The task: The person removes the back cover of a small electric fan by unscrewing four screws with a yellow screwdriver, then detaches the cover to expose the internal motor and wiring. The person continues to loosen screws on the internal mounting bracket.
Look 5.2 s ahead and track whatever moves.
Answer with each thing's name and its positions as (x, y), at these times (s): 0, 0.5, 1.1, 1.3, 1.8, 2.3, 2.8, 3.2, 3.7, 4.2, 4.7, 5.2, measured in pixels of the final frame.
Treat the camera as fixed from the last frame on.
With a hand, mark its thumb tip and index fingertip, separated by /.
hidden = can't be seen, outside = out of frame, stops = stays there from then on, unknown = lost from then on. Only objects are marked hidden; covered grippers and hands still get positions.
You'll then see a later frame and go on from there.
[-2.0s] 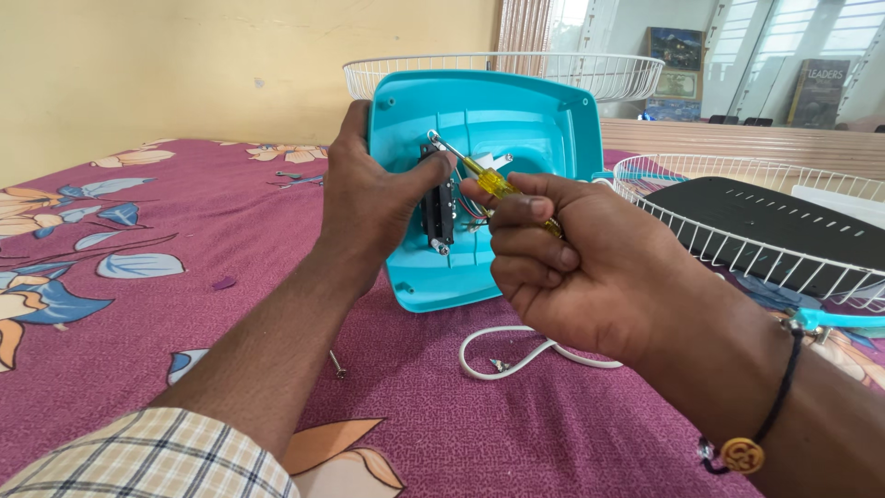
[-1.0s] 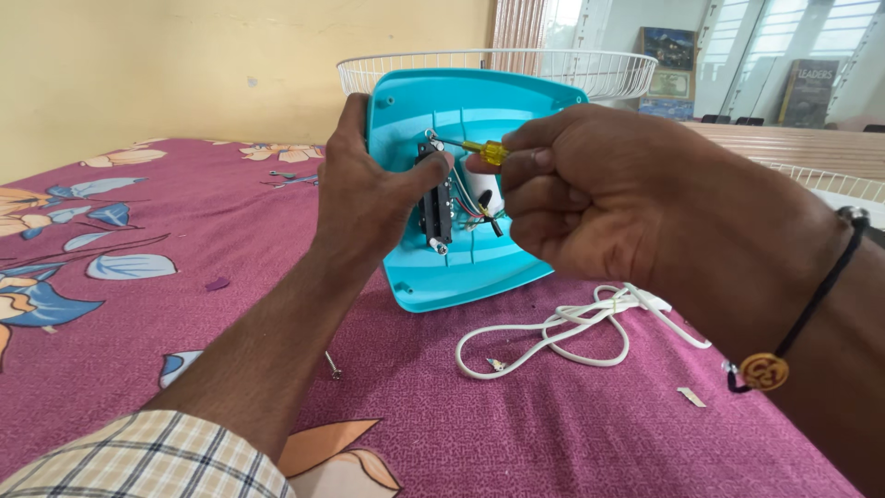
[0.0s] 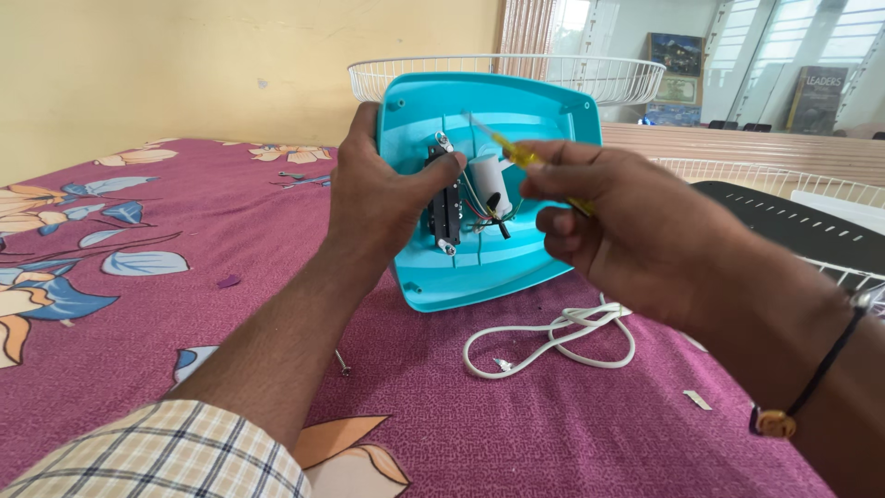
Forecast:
yellow screwdriver: (523, 156) (512, 174) (506, 180) (507, 172) (519, 135) (526, 169) (508, 178) (503, 182) (509, 154) (519, 143) (528, 169) (516, 171)
right hand: (536, 171)/(520, 170) (534, 168)/(535, 186) (527, 177)/(532, 191) (531, 165)/(537, 185) (520, 145)/(507, 123) (548, 164)/(543, 185) (529, 173)/(522, 197) (522, 181)/(513, 199) (519, 157)/(523, 162) (517, 157)/(503, 136) (554, 157)/(555, 179) (549, 160)/(548, 181)

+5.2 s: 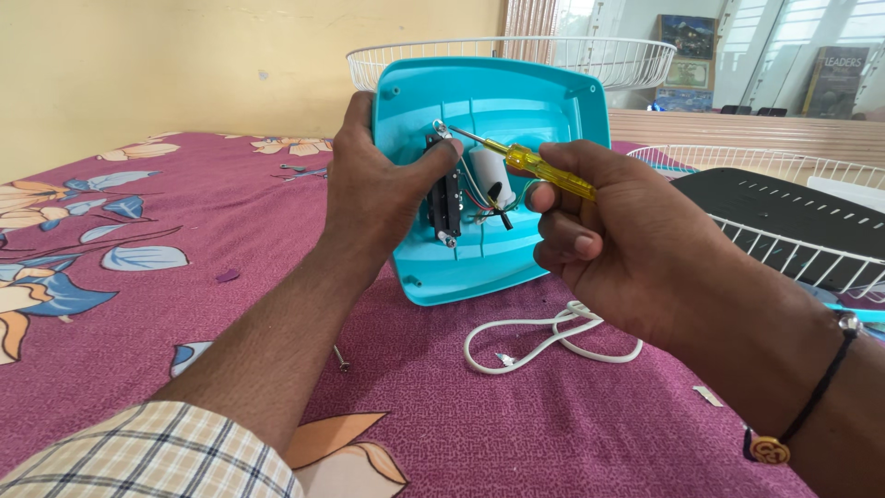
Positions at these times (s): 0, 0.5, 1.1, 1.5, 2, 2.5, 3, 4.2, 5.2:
yellow screwdriver: (520, 159) (516, 167) (505, 139) (534, 128) (536, 155) (521, 167) (510, 171) (544, 104) (517, 151)
left hand: (459, 149)/(414, 114) (458, 147)/(414, 115) (461, 145)/(419, 108) (460, 148)/(419, 114) (449, 137)/(419, 113) (413, 124)/(416, 120) (414, 130)/(417, 122) stops
right hand: (554, 147)/(552, 169) (546, 155)/(544, 177) (519, 142)/(506, 148) (538, 149)/(506, 119) (563, 143)/(547, 166) (552, 154)/(545, 182) (538, 160)/(525, 180) (554, 116)/(553, 110) (541, 139)/(522, 160)

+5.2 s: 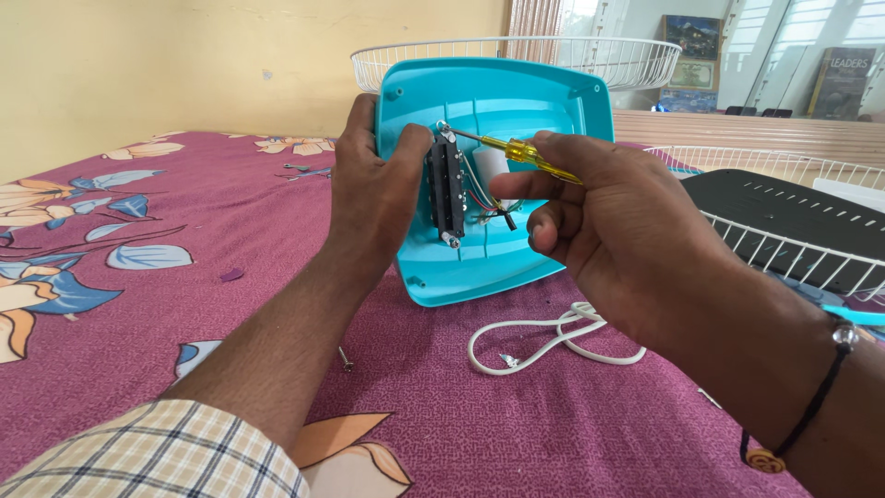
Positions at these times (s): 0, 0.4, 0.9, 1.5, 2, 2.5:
yellow screwdriver: (520, 151) (519, 134) (524, 108) (545, 137) (523, 150) (522, 134)
right hand: (545, 138)/(525, 160) (524, 138)/(523, 129) (520, 129)/(496, 103) (574, 115)/(556, 141) (549, 133)/(537, 158) (528, 139)/(532, 137)

